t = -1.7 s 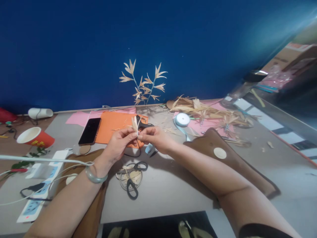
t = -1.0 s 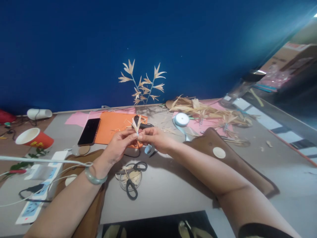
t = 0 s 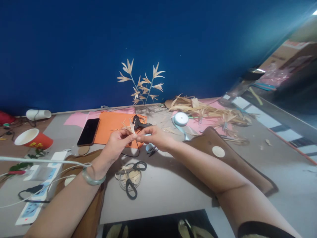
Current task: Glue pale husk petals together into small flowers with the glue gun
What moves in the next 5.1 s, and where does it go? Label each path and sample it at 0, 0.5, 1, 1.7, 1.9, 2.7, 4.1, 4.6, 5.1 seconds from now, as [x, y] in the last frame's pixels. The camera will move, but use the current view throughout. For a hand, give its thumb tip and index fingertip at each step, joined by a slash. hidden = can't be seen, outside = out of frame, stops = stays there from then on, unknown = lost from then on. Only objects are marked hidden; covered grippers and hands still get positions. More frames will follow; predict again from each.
pale husk flower: [132, 130] [134, 127] [131, 128] [127, 126] [126, 126] [121, 124] [122, 122] stops
black glue gun: [140, 124] [140, 124] [140, 124] [140, 124] [137, 121] [157, 111] [147, 135] stops
light blue ribbon: [149, 147] [149, 145] [148, 135] [136, 133] [133, 131] [131, 130] stops
left hand: [139, 134]/[134, 139] [138, 134]/[137, 137] [136, 132]/[133, 135] [133, 131]/[130, 131] [131, 130]/[129, 131] [128, 127]/[125, 129] [130, 129]/[129, 130] stops
right hand: [136, 139]/[139, 140] [135, 136]/[138, 137] [138, 133]/[141, 134] [138, 125]/[144, 132] [138, 125]/[141, 121] [153, 117]/[153, 119] [147, 140]/[150, 143] [147, 141]/[152, 144] [148, 141]/[153, 144]

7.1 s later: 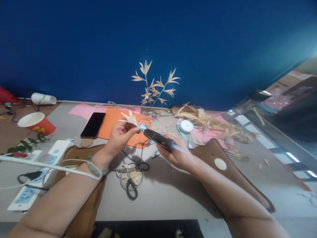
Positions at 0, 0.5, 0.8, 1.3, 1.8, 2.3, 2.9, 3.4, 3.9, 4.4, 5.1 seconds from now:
pale husk flower: [131, 119] [131, 119] [131, 119] [131, 119] [130, 119] [130, 119] [130, 119] [133, 121] stops
black glue gun: [159, 139] [160, 139] [159, 139] [163, 139] [161, 140] [161, 140] [168, 134] [163, 126] [169, 131] stops
small metal snips: [156, 155] [156, 155] [156, 155] [156, 155] [156, 155] [156, 155] [156, 155] [156, 155] [156, 155] [156, 154] [156, 144]
right hand: [159, 144]/[163, 147] [159, 144]/[163, 147] [159, 144]/[163, 147] [161, 145]/[166, 149] [160, 147]/[166, 150] [160, 146]/[166, 150] [165, 139]/[168, 142] [167, 131]/[167, 126] [160, 140]/[157, 137] [162, 153]/[160, 149] [156, 139]/[153, 151]

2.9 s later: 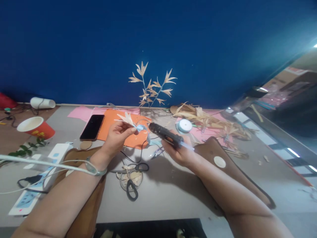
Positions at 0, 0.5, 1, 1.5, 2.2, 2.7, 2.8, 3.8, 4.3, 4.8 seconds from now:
pale husk flower: [128, 120] [131, 122] [134, 125] [132, 125] [132, 124] [134, 125] [134, 125] [134, 126] stops
black glue gun: [165, 134] [162, 126] [167, 130] stops
small metal snips: [158, 153] [158, 153] [158, 153] [155, 155] [153, 144] [151, 140] [151, 141] stops
light blue ribbon: [140, 128] [142, 130] [141, 132] [141, 130] [143, 130] [144, 132] [144, 132] [145, 134] [147, 135] [147, 136]
left hand: [136, 128]/[133, 127] [138, 131]/[135, 130] [141, 133]/[136, 133] [139, 132]/[135, 130] [140, 132]/[137, 131] [142, 133]/[139, 133] [142, 133]/[140, 133] [143, 135]/[141, 136] [143, 137]/[141, 137] [144, 138]/[143, 137]
right hand: [163, 139]/[166, 141] [166, 130]/[166, 125] [158, 140]/[156, 137] [162, 153]/[159, 149] [154, 139]/[152, 151] [153, 133]/[150, 148] [153, 133]/[150, 148] [151, 139]/[154, 150] stops

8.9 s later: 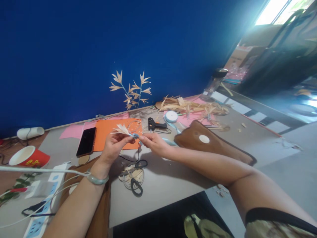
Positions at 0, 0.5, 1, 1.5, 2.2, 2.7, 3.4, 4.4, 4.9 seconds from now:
light blue ribbon: [135, 136] [136, 136] [136, 137] [135, 137] [134, 135] [135, 137] [135, 137] [136, 138] [139, 145]

